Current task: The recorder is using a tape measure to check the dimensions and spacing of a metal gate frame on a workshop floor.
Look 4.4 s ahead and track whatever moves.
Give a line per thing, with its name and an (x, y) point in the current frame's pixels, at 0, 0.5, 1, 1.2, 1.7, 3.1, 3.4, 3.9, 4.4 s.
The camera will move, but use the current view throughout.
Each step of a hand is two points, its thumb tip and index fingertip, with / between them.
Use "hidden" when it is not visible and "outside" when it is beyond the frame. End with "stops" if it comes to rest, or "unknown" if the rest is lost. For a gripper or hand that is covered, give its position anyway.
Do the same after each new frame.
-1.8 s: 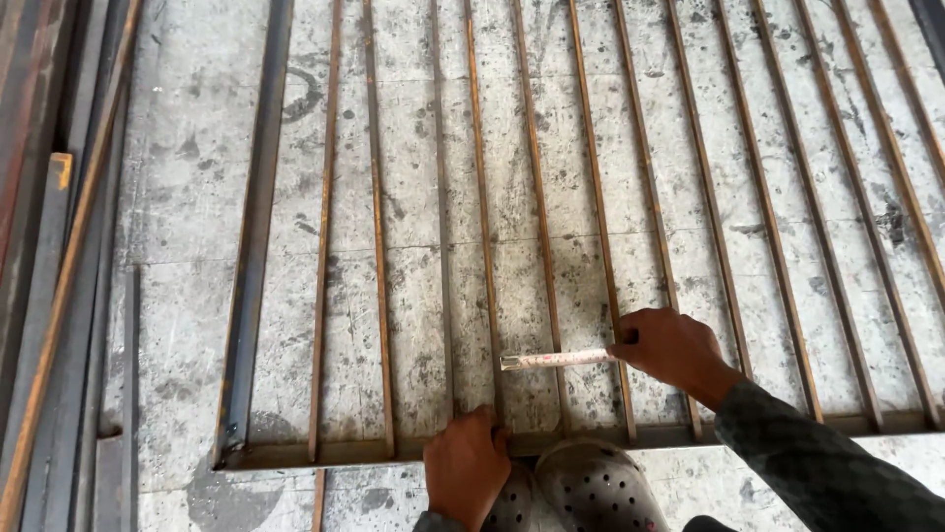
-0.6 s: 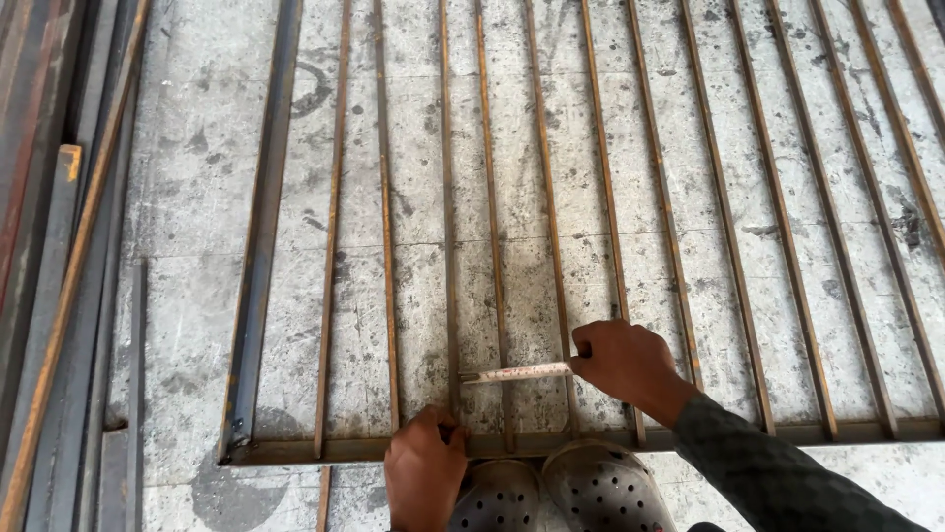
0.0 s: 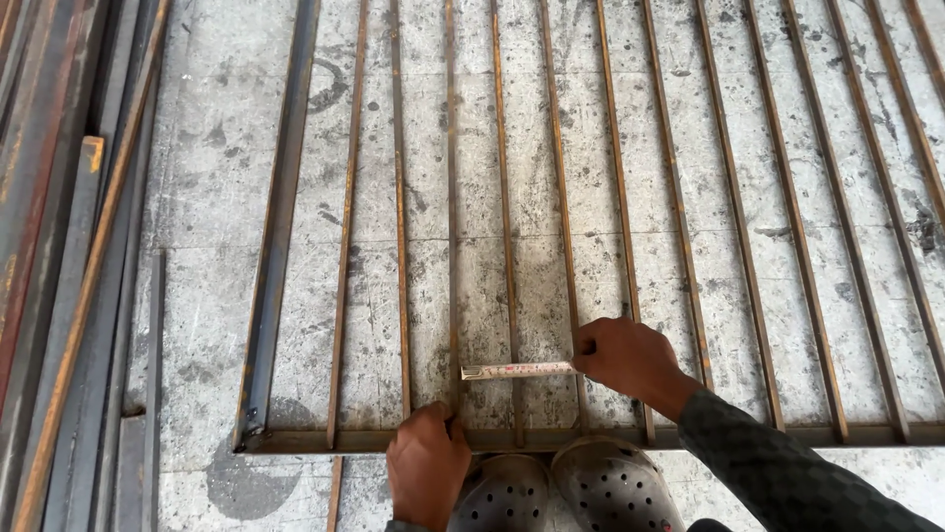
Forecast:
tape measure: (561, 366) (558, 366) (558, 367) (557, 366) (559, 368) (493, 370) (494, 368) (491, 371) (476, 377)
rusty orange square steel rod: (400, 223) (400, 223) (400, 223) (400, 223) (400, 223) (387, 220) (388, 219) (382, 222) (366, 230)
left hand: (459, 421)/(453, 425) (460, 418)/(448, 426) (459, 419)/(450, 425) (458, 420)/(449, 427) (457, 419)/(446, 424) (389, 406)/(384, 410) (385, 402)/(382, 409) (388, 409)/(383, 415) (348, 409)/(342, 413)
right hand: (577, 364)/(587, 366) (573, 364)/(591, 368) (573, 364)/(592, 367) (571, 364)/(585, 364) (573, 365)/(592, 367) (510, 367)/(523, 365) (509, 367)/(526, 370) (506, 369)/(521, 369) (487, 370)/(506, 374)

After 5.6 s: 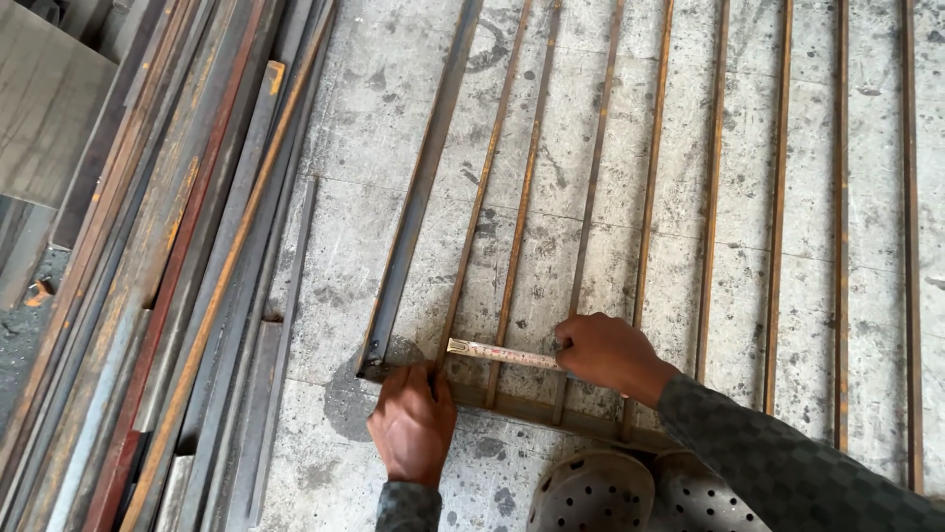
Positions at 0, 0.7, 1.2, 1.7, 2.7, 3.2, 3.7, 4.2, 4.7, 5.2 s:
tape measure: (545, 361) (532, 360) (523, 348) (486, 362) (484, 363) (486, 361) (485, 362) (484, 364) (547, 375) (543, 371)
left hand: (432, 365)/(429, 372) (423, 356)/(418, 362) (422, 361)/(414, 358) (427, 361)/(418, 363) (436, 364)/(408, 353) (436, 362)/(407, 344) (428, 355)/(406, 340) (424, 360)/(401, 349) (472, 386)/(439, 374) (494, 388)/(464, 378)
right hand: (564, 360)/(567, 349) (554, 355)/(564, 361) (547, 353)/(553, 357) (512, 360)/(506, 361) (509, 363)/(502, 351) (512, 364)/(502, 346) (510, 365)/(501, 348) (509, 367)/(499, 344) (565, 374)/(579, 379) (561, 373)/(579, 373)

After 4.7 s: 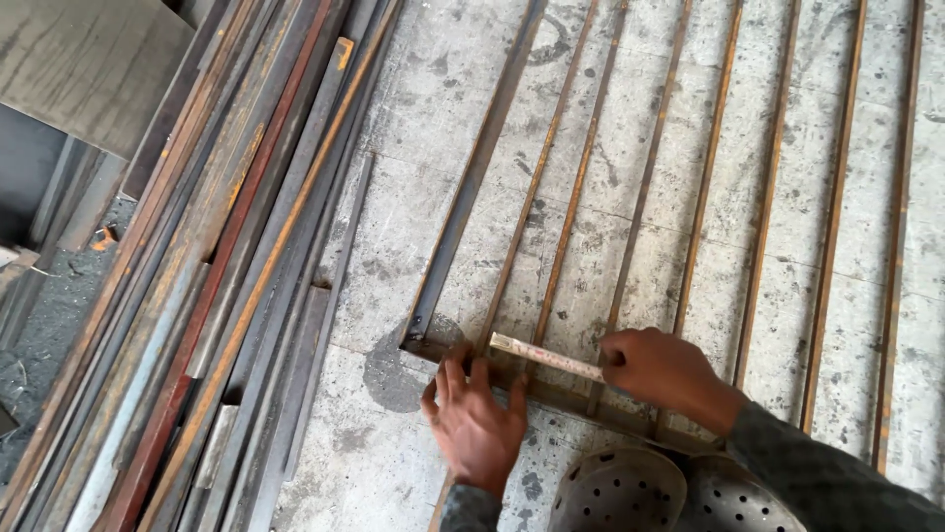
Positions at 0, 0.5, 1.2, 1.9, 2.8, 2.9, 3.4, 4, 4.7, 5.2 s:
tape measure: (589, 371) (585, 367) (586, 368) (586, 367) (655, 389) (657, 389) (656, 390) (655, 388) (656, 391) (668, 385)
dark gray-brown square steel rod: (638, 207) (638, 207) (638, 207) (638, 207) (653, 229) (655, 228) (659, 229) (660, 230) (661, 233) (668, 238)
rusty orange square steel rod: (573, 198) (580, 202) (585, 205) (585, 205) (597, 219) stops
left hand: (516, 374)/(484, 361) (536, 379)/(507, 367) (544, 371)/(526, 376) (544, 373)/(523, 368) (609, 404)/(587, 403) (610, 402)/(590, 402) (615, 404)/(596, 404) (613, 406)/(596, 405) (620, 412)/(594, 402) (623, 406)/(599, 396)
right hand: (608, 371)/(622, 378) (603, 371)/(620, 372) (606, 372)/(620, 375) (604, 371)/(620, 373) (673, 393)/(682, 389) (673, 393)/(682, 388) (674, 392)/(686, 395) (673, 394)/(687, 396) (673, 395)/(688, 398) (688, 391)/(700, 396)

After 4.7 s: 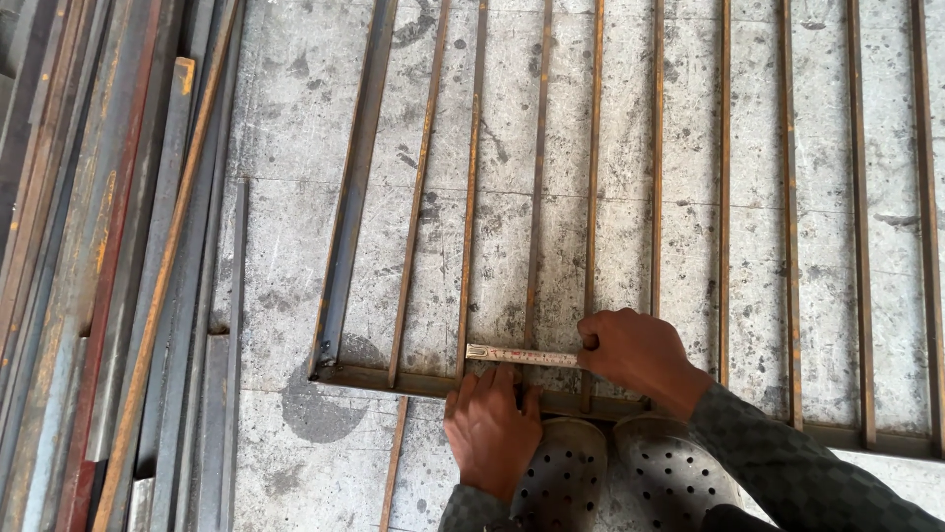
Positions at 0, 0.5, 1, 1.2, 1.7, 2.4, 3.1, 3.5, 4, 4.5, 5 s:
tape measure: (567, 359) (580, 350) (635, 350) (628, 357) (625, 360) stops
left hand: (534, 389)/(509, 384) (533, 384)/(511, 379) (585, 390)/(563, 392) (590, 395)/(565, 391) (587, 389)/(568, 391) (593, 395)/(572, 397) stops
right hand: (583, 360)/(598, 359) (598, 352)/(611, 354) (655, 349)/(677, 351) (643, 356)/(659, 357) (640, 360)/(658, 363) stops

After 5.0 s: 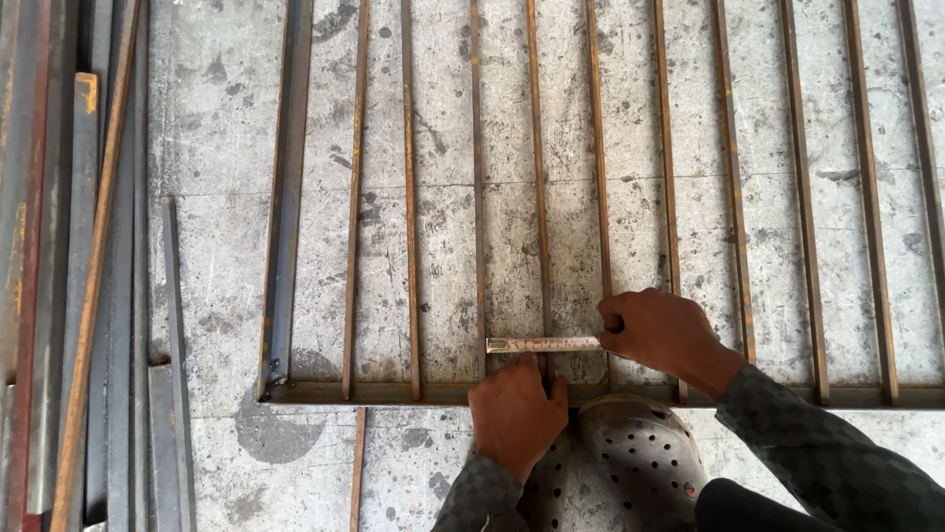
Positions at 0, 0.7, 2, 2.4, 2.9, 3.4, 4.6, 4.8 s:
tape measure: (588, 343) (588, 346) (538, 377) (447, 350) (480, 337) (485, 332) (481, 352) (542, 365)
left hand: (564, 379)/(533, 385) (559, 379)/(533, 386) (533, 383)/(521, 393) (441, 348)/(412, 373) (466, 341)/(440, 358) (469, 338)/(443, 353) (485, 351)/(483, 371) (546, 373)/(573, 359)
right hand: (604, 342)/(625, 343) (606, 344)/(630, 345) (578, 369)/(569, 372) (616, 370)/(618, 370) (600, 376)/(615, 366) (597, 376)/(611, 364) (605, 361)/(615, 356) (557, 357)/(534, 326)

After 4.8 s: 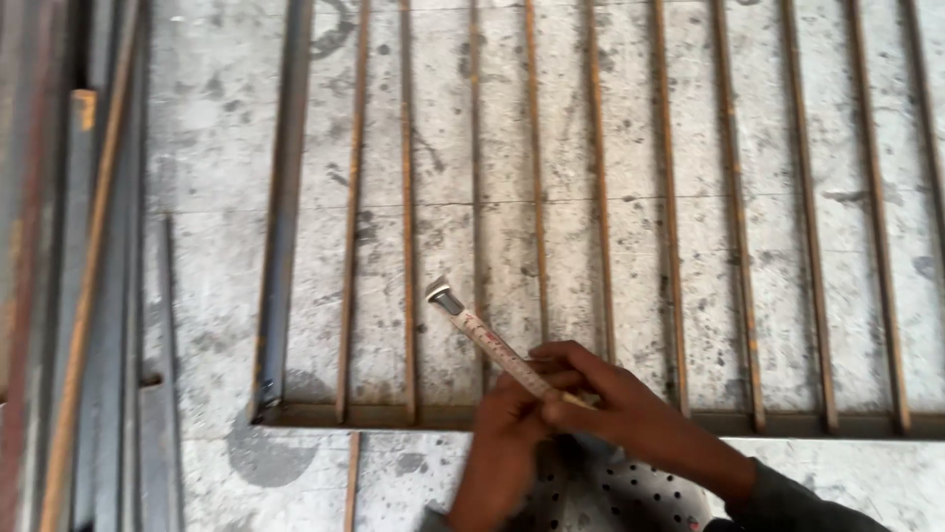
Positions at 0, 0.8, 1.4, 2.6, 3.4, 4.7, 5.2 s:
tape measure: (546, 393) (529, 378) (541, 367) (607, 360) (608, 362) (675, 346) (708, 335)
dark gray-brown square steel rod: (477, 211) (477, 211) (477, 211) (477, 211) (477, 211) (450, 207) (443, 209)
rusty orange square steel rod: (409, 211) (409, 211) (409, 211) (392, 216) (388, 215) (376, 218) (376, 218)
rusty brown square steel rod: (351, 211) (351, 211) (341, 210) (308, 232) stops
left hand: (550, 401)/(576, 387) (303, 423)/(288, 425) (333, 401)/(327, 411) (410, 406)/(393, 410) (404, 404)/(396, 413) (473, 397)/(457, 405) (487, 400)/(464, 400)
right hand: (560, 385)/(537, 353) (546, 371)/(559, 371) (556, 366)/(568, 364) (624, 354)/(643, 359) (621, 358)/(639, 363) (693, 341)/(703, 344) (725, 332)/(735, 337)

